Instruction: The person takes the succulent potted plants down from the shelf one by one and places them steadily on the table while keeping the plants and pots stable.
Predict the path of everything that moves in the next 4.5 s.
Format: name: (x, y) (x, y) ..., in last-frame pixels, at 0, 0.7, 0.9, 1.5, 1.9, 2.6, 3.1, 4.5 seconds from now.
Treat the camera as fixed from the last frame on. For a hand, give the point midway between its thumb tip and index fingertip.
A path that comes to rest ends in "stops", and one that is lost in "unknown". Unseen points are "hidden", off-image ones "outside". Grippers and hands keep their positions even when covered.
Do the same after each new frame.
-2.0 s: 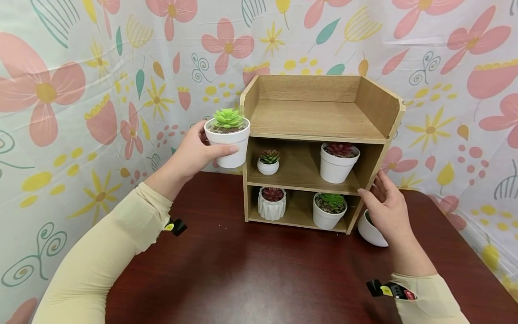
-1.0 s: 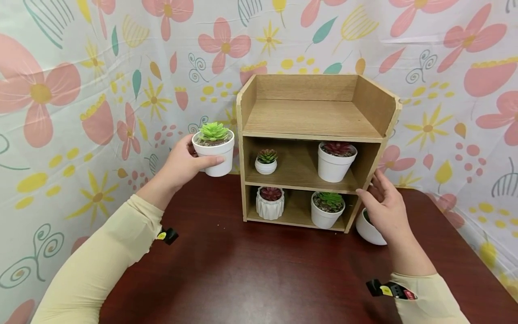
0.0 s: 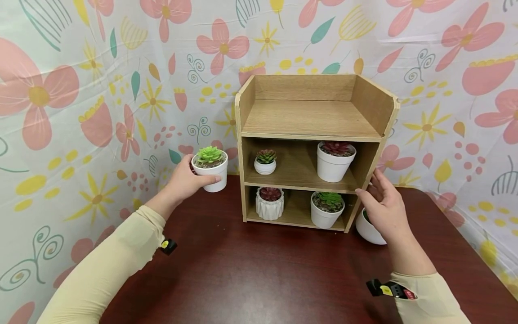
light green succulent in white pot: (211, 170) (213, 182) (214, 188) (216, 197) (216, 203) (216, 207) stops
left hand: (219, 168) (221, 181) (222, 186) (222, 196) (222, 201) (222, 205) (221, 207) (208, 183)
right hand: (371, 176) (372, 176) (371, 176) (371, 175) (371, 176) (371, 176) (372, 176) (379, 183)

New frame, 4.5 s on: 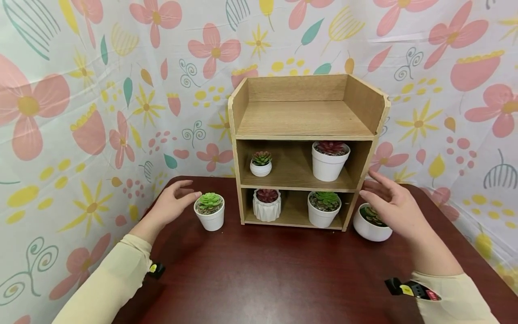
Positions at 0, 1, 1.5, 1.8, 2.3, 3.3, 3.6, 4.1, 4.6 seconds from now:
left hand: (205, 187) (235, 157) (243, 153) (244, 154) (244, 154) stops
right hand: (374, 181) (362, 167) (357, 162) (354, 162) (347, 160) (335, 158) stops

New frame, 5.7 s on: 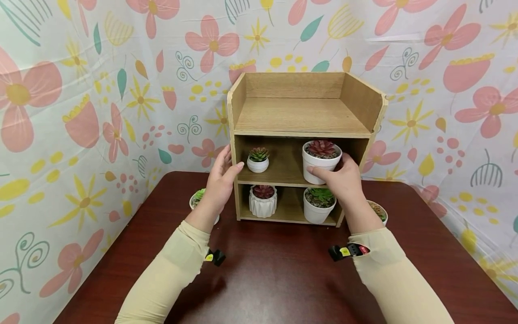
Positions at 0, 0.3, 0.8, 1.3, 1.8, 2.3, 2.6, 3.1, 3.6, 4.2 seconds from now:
pink succulent in tall white pot: (321, 161) (322, 164) (331, 174) (348, 183) (365, 185) (384, 188) (397, 190) (416, 195) (423, 198) (424, 197)
right hand: (328, 159) (328, 160) (336, 171) (353, 184) (372, 187) (390, 189) (401, 189) (421, 197) (425, 199) (433, 193)

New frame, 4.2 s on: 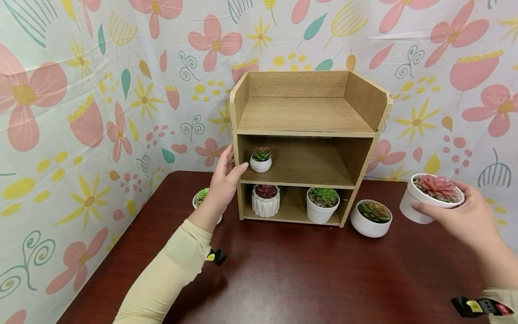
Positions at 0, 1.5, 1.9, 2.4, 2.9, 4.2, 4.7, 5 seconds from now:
pink succulent in tall white pot: (430, 197) (417, 206) (413, 210) (409, 213) (407, 216) (407, 218) (408, 218) (412, 218)
right hand: (439, 194) (432, 205) (425, 209) (414, 213) (421, 216) (422, 218) (418, 208) unknown

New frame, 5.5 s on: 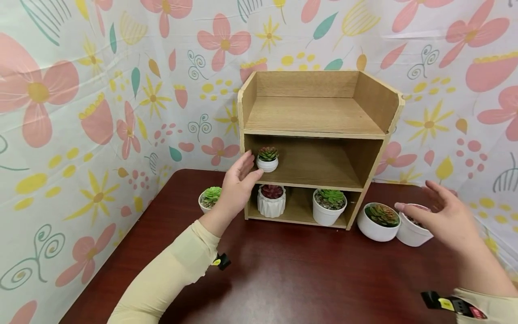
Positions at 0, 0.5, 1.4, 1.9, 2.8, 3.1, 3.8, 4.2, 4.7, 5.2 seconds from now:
small succulent in tiny round white pot: (267, 159) (267, 159) (271, 158) (274, 158) (276, 160) (277, 159) (279, 161) (277, 165) (268, 170) (242, 168)
left hand: (264, 159) (274, 153) (281, 152) (284, 153) (288, 161) (289, 161) (291, 162) (291, 166) (282, 171) (256, 170)
right hand: (424, 191) (402, 177) (380, 170) (375, 166) stops

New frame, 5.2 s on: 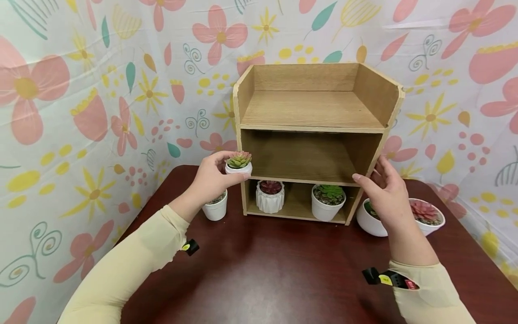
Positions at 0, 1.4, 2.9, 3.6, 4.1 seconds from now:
small succulent in tiny round white pot: (239, 165) (183, 186) (188, 209) stops
left hand: (253, 166) (196, 184) (200, 210) stops

